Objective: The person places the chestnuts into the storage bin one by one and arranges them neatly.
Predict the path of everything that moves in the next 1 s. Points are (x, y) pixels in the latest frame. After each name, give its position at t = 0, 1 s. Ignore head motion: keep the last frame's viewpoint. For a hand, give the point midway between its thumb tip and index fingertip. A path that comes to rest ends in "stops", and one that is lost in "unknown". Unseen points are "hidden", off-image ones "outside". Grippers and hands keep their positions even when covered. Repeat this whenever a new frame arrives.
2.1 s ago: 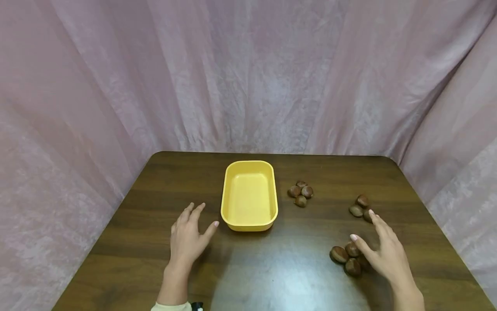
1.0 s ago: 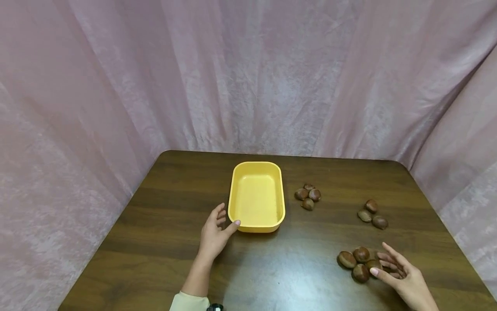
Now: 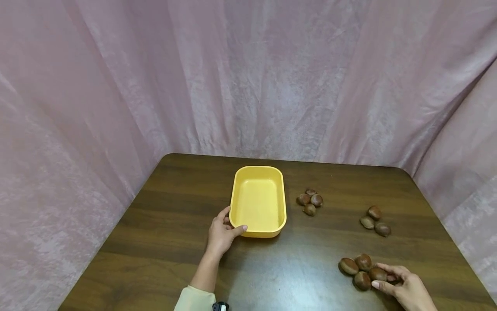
brown chestnut: (377, 275) (345, 242)
right hand: (373, 270) (339, 239)

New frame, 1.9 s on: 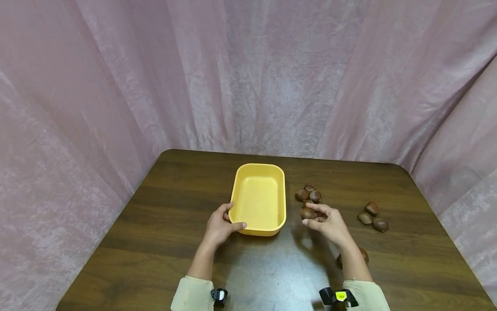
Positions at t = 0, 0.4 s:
brown chestnut: (308, 213) (299, 202)
right hand: (302, 212) (292, 201)

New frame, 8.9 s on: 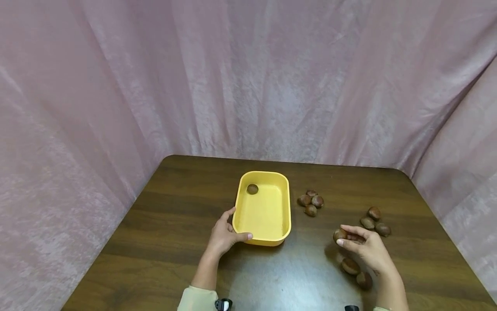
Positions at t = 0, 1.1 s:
brown chestnut: (340, 235) (295, 205)
right hand: (336, 232) (292, 203)

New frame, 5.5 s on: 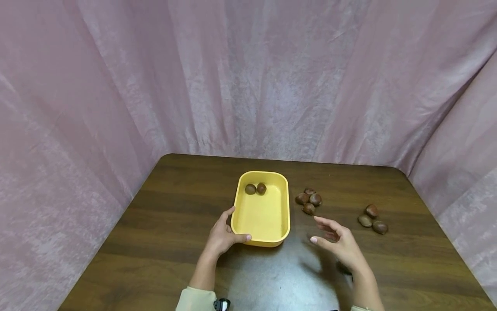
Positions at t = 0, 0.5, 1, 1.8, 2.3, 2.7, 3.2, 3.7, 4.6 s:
brown chestnut: (344, 267) (344, 267) (344, 267) (347, 262) (346, 254) (335, 237) (321, 230) (309, 224) (290, 210)
right hand: (311, 227) (327, 241) (338, 251) (339, 259) (338, 251) (326, 234) (313, 228) (301, 223) (283, 210)

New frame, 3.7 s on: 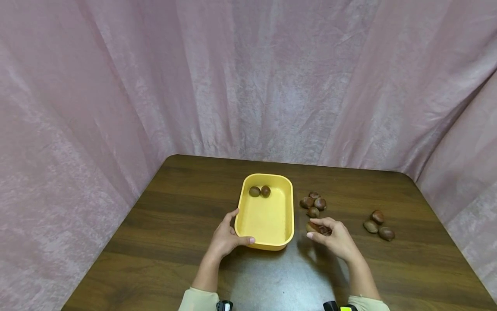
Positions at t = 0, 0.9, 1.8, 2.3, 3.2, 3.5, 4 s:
brown chestnut: (315, 228) (295, 213) (273, 196) (263, 197) (253, 200) stops
right hand: (306, 227) (288, 213) (269, 198) (260, 198) (253, 199) (254, 199) (259, 196)

